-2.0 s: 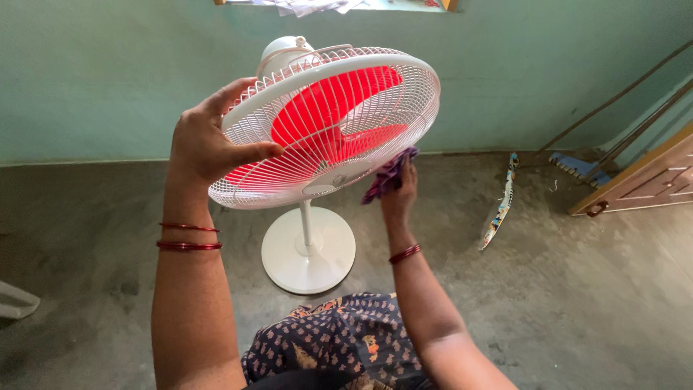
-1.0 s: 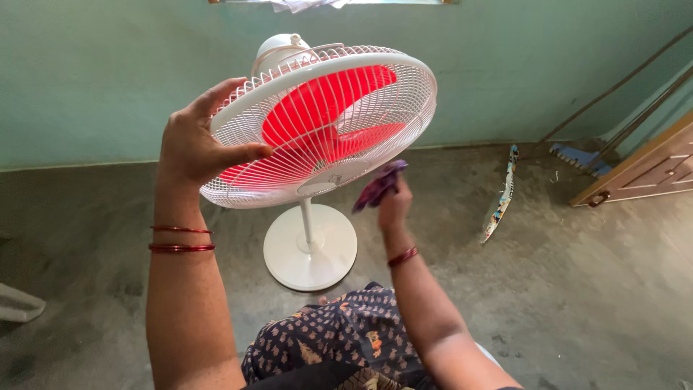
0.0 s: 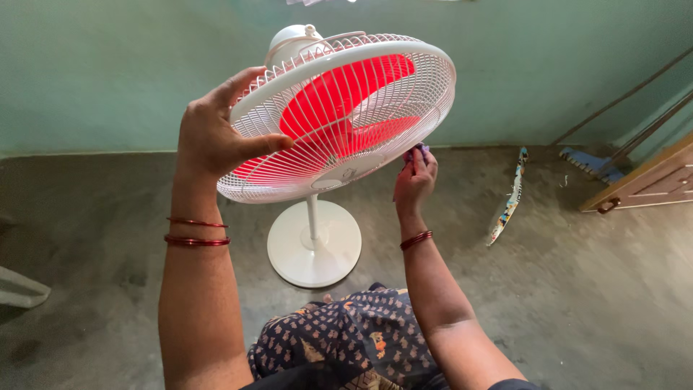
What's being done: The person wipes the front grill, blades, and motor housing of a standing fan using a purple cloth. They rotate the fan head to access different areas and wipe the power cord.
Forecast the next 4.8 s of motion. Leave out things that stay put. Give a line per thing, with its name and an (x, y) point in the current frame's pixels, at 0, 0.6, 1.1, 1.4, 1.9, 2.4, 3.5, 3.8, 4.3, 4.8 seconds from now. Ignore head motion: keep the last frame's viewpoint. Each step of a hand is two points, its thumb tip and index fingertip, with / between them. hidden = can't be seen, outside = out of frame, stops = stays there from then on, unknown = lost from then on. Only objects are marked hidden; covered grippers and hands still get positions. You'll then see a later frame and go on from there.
white standing fan with red blades: (335, 121) (334, 123) (336, 125) (334, 124) (339, 113) (367, 126) (357, 148) (355, 127) (345, 130) (341, 131)
purple cloth: (417, 155) (399, 163) (421, 193) (458, 89) (421, 18) (448, 16) (404, 116) (441, 83) (446, 71) (440, 81)
white power cord with plug: (295, 41) (295, 41) (295, 41) (295, 41) (299, 38) (312, 65) (280, 124) (288, 121) (302, 141) (281, 135)
left hand: (291, 150)/(260, 68) (294, 149)/(260, 69) (218, 115)/(232, 86) (239, 143)/(254, 141) (268, 70)/(284, 70) (299, 104)/(330, 108) (312, 172)/(302, 151) (317, 160)/(298, 141) (314, 188)/(294, 176) (229, 174)/(188, 140)
right hand: (413, 159)/(416, 145) (398, 172)/(396, 160) (435, 184)/(441, 173) (439, 116)/(459, 91) (402, 47)/(415, 24) (457, 38)/(453, 27) (360, 180)/(369, 141) (420, 142)/(423, 108) (440, 113)/(432, 90) (417, 116)/(395, 109)

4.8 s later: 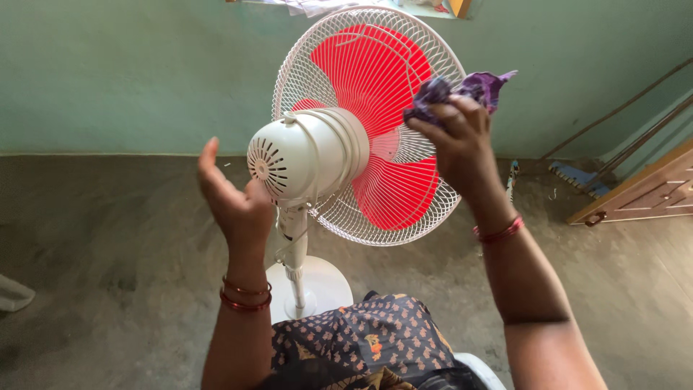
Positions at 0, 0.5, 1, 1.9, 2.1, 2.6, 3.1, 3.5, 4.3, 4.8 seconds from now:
purple cloth: (457, 96) (416, 130) (447, 122) (418, 149) (412, 151) (454, 131) (470, 114) (382, 135) (412, 86) (422, 78)
left hand: (249, 180)/(212, 144) (355, 148)/(321, 116) (358, 161)/(319, 114) stops
right hand: (434, 129)/(413, 122) (388, 157)/(388, 141) (438, 144)/(443, 125) (397, 178)/(389, 152) (394, 180)/(385, 158) (439, 152)/(445, 133) (471, 113)/(474, 107) (358, 162)/(359, 150) (374, 116)/(374, 97) (422, 99)/(427, 70)

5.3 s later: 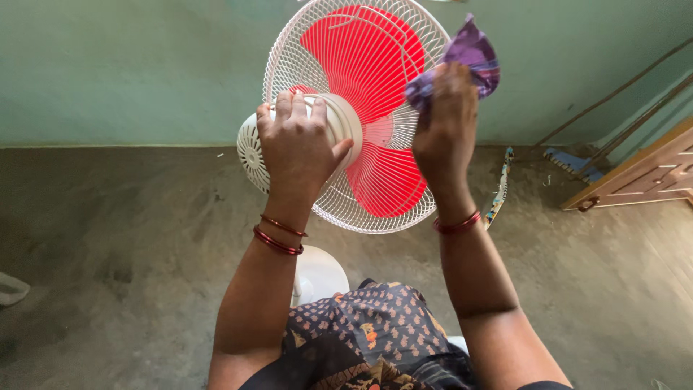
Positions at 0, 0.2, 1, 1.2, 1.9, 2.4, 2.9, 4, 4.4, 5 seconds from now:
white standing fan with red blades: (353, 130) (355, 132) (368, 135) (361, 139) (357, 145) stops
purple cloth: (460, 67) (381, 118) (297, 96) (328, 125) (393, 138) (385, 139) (377, 140) (373, 148) (377, 149) (358, 128)
white power cord with plug: (341, 121) (341, 121) (341, 121) (341, 121) (317, 152) (318, 153) (318, 155) (306, 136) (330, 153) (205, 128)
left hand: (352, 141)/(318, 100) (344, 126)/(320, 95) (273, 110)/(266, 99) (267, 108)/(261, 96) (342, 215)/(329, 209) (321, 213)/(312, 213) (279, 253)/(281, 237) (210, 83)/(221, 87) (305, 147)/(304, 143) (16, 37)/(51, 46)
right hand: (428, 99)/(441, 66) (376, 150)/(373, 120) (299, 103)/(297, 82) (318, 162)/(316, 131) (389, 157)/(398, 131) (383, 156)/(390, 133) (381, 158)/(381, 135) (378, 165)/(376, 142) (380, 166)/(382, 143) (342, 149)/(356, 125)

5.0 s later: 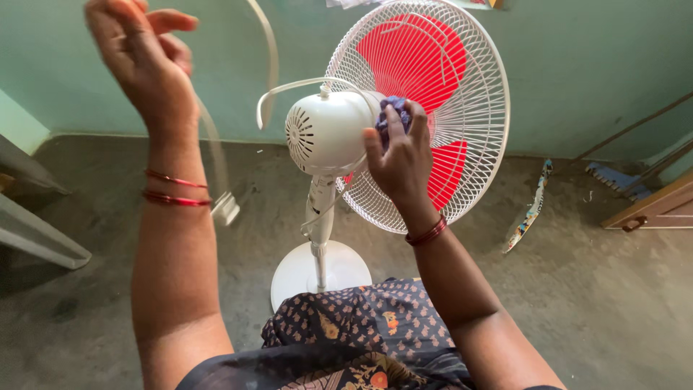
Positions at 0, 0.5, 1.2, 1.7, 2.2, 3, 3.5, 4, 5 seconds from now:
purple cloth: (392, 115) (362, 140) (389, 112) (378, 108) (364, 90) (351, 80) (353, 81) (343, 93) (323, 82)
white power cord with plug: (265, 92) (280, 153) (230, 119) (136, 115) (282, 179) (287, 203) (298, 198) (231, 50) (236, 271)
left hand: (139, 20)/(159, 28) (295, 119)/(302, 99) (195, 93)/(201, 100) (127, 8)/(191, 28) (290, 166)/(282, 144) (312, 182)/(316, 172) (316, 137)/(320, 129) (271, 82)/(249, 29) (300, 149)/(301, 162)
right hand: (376, 133)/(391, 112) (357, 158)/(360, 147) (370, 134)/(384, 117) (364, 128)/(371, 117) (345, 113)/(360, 100) (352, 99)/(352, 91) (349, 93)/(349, 89) (350, 101)/(346, 102) (331, 93)/(327, 69)

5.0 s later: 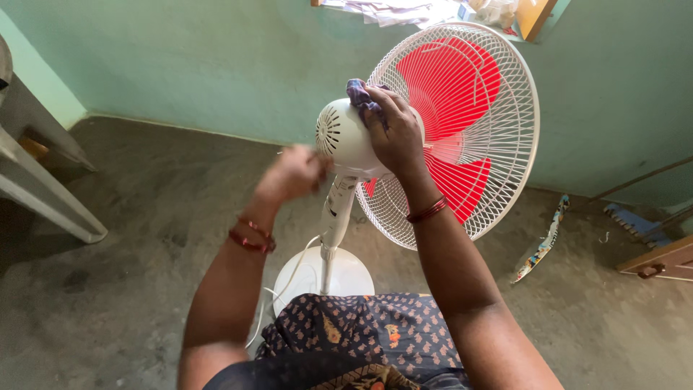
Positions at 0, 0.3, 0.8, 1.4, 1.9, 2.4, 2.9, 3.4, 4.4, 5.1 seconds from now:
purple cloth: (363, 99) (370, 120) (365, 103) (390, 154) (379, 118) (393, 127) (375, 113) (391, 141) (494, 87) (480, 109)
left hand: (329, 158)/(327, 172) (352, 87)/(353, 89) (345, 86)/(355, 87) (359, 94)/(352, 87) (357, 99)/(353, 88) (357, 97)/(353, 90) (361, 101)/(352, 87) (371, 105)/(353, 87) (375, 109)/(355, 88) (375, 112)/(354, 89)
right hand: (369, 110)/(368, 86) (359, 142)/(358, 117) (356, 115)/(360, 93) (356, 174)/(400, 145) (367, 83)/(366, 88) (377, 145)/(395, 119) (374, 93)/(372, 92) (384, 158)/(397, 126) (481, 106)/(488, 78) (496, 100)/(507, 78)

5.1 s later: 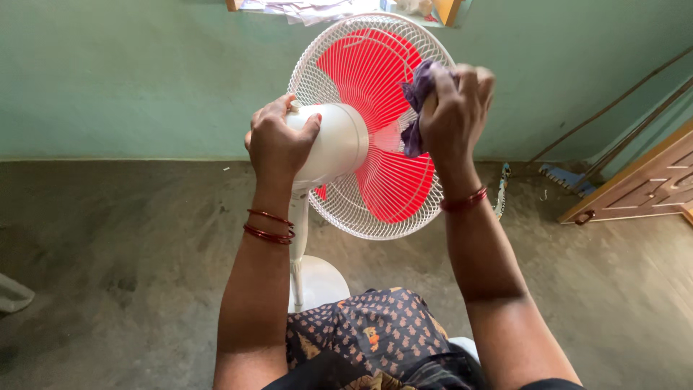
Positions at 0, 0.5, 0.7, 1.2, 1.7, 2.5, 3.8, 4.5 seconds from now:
purple cloth: (420, 100) (370, 125) (355, 112) (317, 180) (269, 143) (287, 164) (334, 150) (349, 157)
left hand: (318, 119)/(291, 97) (313, 113)/(286, 95) (303, 108)/(287, 101) (285, 107)/(287, 105) (220, 108)/(265, 91) (208, 115)/(270, 95) (305, 135)/(285, 111) (307, 129)/(285, 107)
right hand: (433, 88)/(439, 66) (368, 146)/(365, 124) (365, 105)/(357, 89) (304, 206)/(321, 171) (257, 133)/(257, 116) (279, 194)/(272, 183) (298, 94)/(304, 101) (343, 179)/(348, 135)

